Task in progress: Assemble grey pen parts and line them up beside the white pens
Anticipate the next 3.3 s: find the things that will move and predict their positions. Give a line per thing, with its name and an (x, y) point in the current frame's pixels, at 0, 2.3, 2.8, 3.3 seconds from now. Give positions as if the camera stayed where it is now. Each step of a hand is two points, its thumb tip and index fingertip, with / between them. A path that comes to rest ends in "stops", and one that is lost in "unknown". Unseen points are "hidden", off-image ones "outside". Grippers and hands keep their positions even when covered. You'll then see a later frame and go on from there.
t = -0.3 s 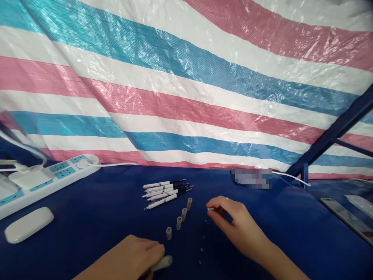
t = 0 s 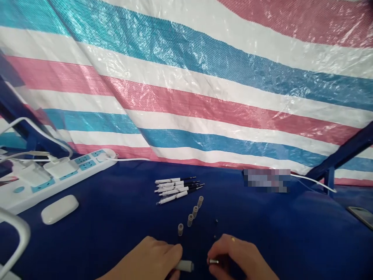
small metal pen tip: (213, 262) hidden (206, 273) (205, 271)

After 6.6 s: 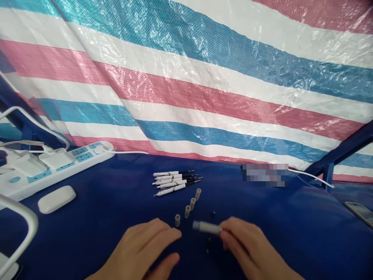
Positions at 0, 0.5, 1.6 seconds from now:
grey pen barrel: (207, 227) (214, 197) (211, 198)
grey pen barrel: (177, 220) (177, 220) (184, 247)
left hand: (173, 250)/(181, 235) (177, 227)/(174, 216) (182, 255)/(180, 259)
right hand: (224, 229)/(220, 237) (225, 205)/(222, 200) (221, 205)/(216, 204)

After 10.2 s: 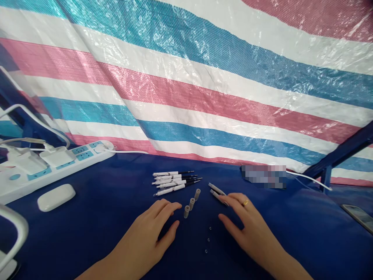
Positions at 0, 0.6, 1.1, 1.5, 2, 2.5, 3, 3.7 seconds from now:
grey pen barrel: (217, 189) (217, 184) (199, 187) stops
grey pen barrel: (218, 197) (219, 192) (206, 191) stops
grey pen barrel: (186, 212) (186, 212) (185, 215) (186, 224) (190, 232) (192, 238) (196, 247) (196, 248)
small metal pen tip: (210, 228) (210, 228) (210, 228) (210, 228) (209, 234) (208, 241) (205, 247) (204, 249)
left hand: (175, 221)/(183, 207) (187, 219)/(189, 205) (183, 218)/(187, 218) (184, 227)/(188, 231) (186, 234)/(194, 229) (181, 241)/(194, 233) (186, 248)/(198, 243) (189, 250)/(198, 247)
right hand: (222, 216)/(217, 198) (223, 196)/(220, 193) (208, 192)/(202, 188) (217, 192)/(211, 191) (218, 237)/(204, 234) (210, 244)/(205, 241) (209, 252)/(204, 249) (208, 253)/(202, 252)

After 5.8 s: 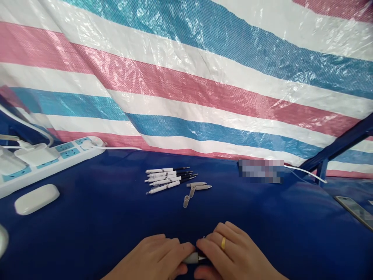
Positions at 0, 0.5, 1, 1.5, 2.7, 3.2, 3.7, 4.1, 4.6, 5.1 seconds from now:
grey pen barrel: (192, 258) (193, 252) (199, 232) (208, 194) (206, 191) stops
grey pen barrel: (186, 201) (186, 201) (186, 201) (186, 201) (186, 201) (181, 218) (192, 227) (193, 233) (192, 231) (194, 234)
small metal pen tip: (202, 257) (202, 253) hidden hidden (215, 190) stops
small metal pen tip: (204, 238) (204, 238) (204, 238) (204, 238) hidden (205, 225) (205, 230) (207, 232) stops
right hand: (198, 263)/(205, 254) (203, 258)/(200, 253) (216, 232)/(213, 233) (219, 196)/(213, 193) (215, 244)/(193, 241) (209, 229)/(201, 227) (208, 233)/(203, 233) (208, 235)/(205, 236) (207, 235)/(203, 236) (207, 237)/(201, 236)

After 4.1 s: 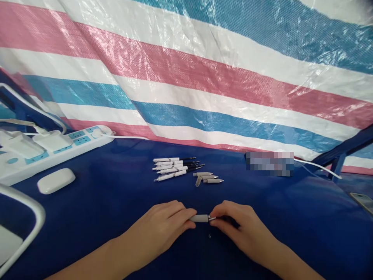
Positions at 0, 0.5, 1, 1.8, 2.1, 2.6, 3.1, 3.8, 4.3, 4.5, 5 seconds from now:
grey pen barrel: (199, 219) (198, 217) (200, 220) (199, 219) (200, 219) (199, 218) (200, 218) (211, 196) (215, 187) (214, 188) (211, 187)
left hand: (193, 222)/(197, 216) (192, 220)/(195, 217) (194, 222)/(197, 219) (194, 223)/(197, 218) (194, 222)/(198, 218) (193, 222)/(198, 217) (192, 219)/(195, 218) (181, 204)/(188, 204) stops
right hand: (213, 222)/(210, 222) (213, 222)/(208, 223) (212, 224)/(207, 223) (210, 221)/(209, 223) (211, 221)/(209, 223) (210, 218)/(212, 226) (212, 220)/(219, 233) (226, 198)/(220, 198) (228, 192)/(223, 192) (227, 192)/(223, 192) (223, 192)/(220, 191)

